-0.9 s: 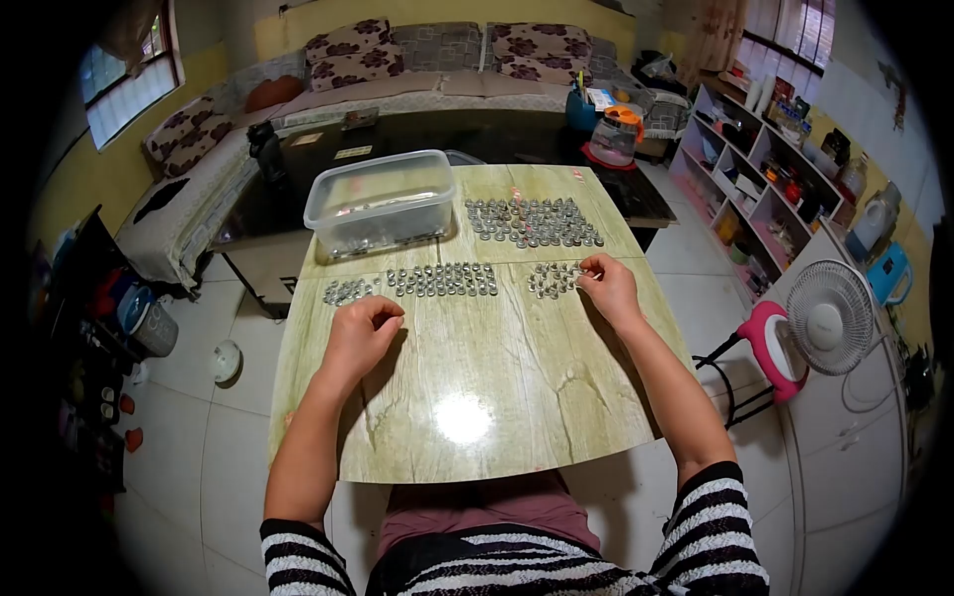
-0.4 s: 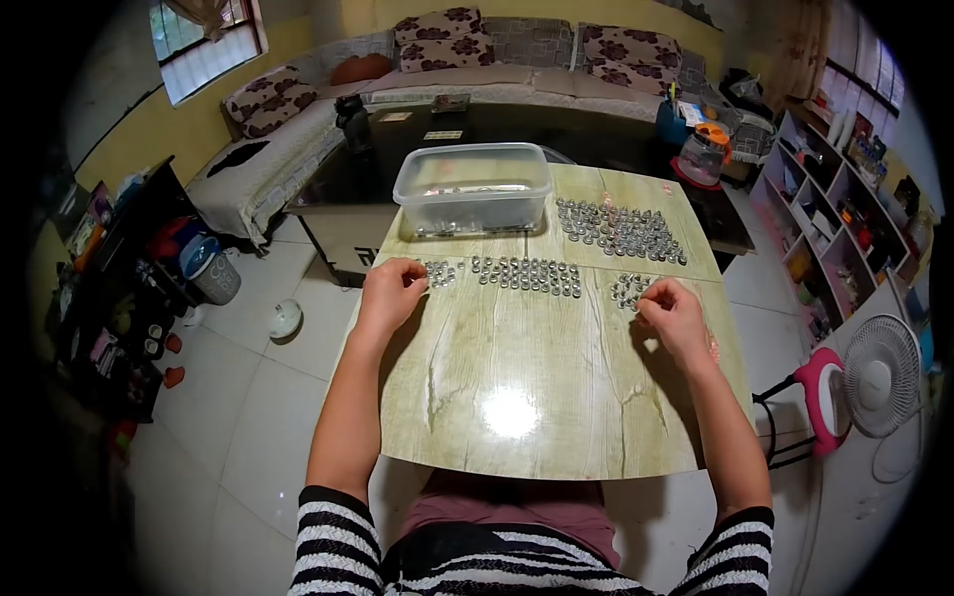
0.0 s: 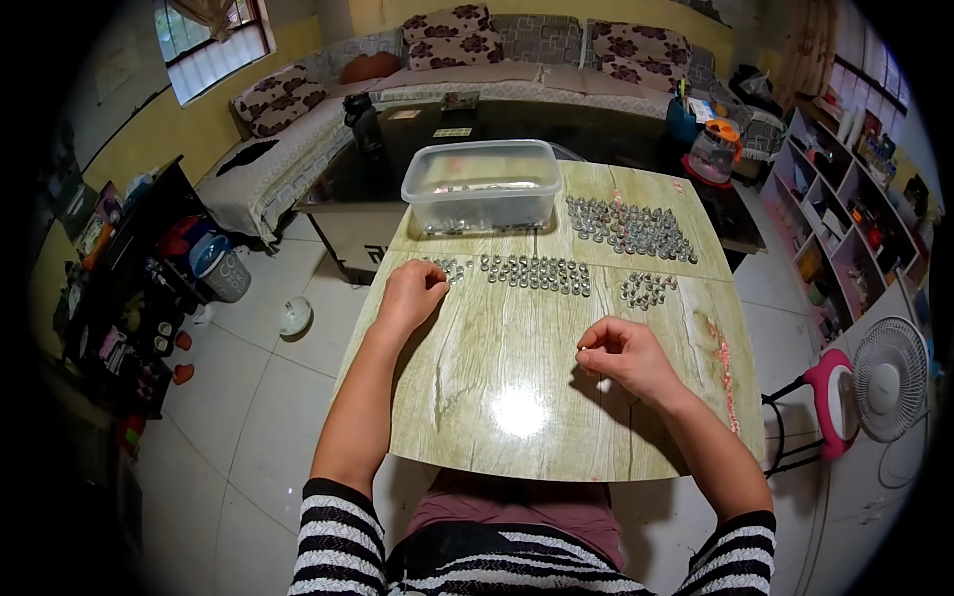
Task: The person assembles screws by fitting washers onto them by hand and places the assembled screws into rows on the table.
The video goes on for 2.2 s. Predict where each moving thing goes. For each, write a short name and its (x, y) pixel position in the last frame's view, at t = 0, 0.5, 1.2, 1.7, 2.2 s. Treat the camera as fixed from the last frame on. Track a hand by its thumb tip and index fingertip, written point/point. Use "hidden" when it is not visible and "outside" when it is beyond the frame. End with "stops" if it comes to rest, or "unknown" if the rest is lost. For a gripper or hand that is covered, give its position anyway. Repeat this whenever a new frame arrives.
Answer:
small metal washer: (447, 280) (550, 330) (559, 345) stops
left hand: (444, 287)/(439, 279) (541, 334)/(545, 324) (556, 349)/(560, 340) stops
right hand: (583, 353)/(586, 348) (568, 354)/(575, 352) (568, 349)/(569, 344) (572, 346)/(570, 345) (572, 345)/(571, 362)

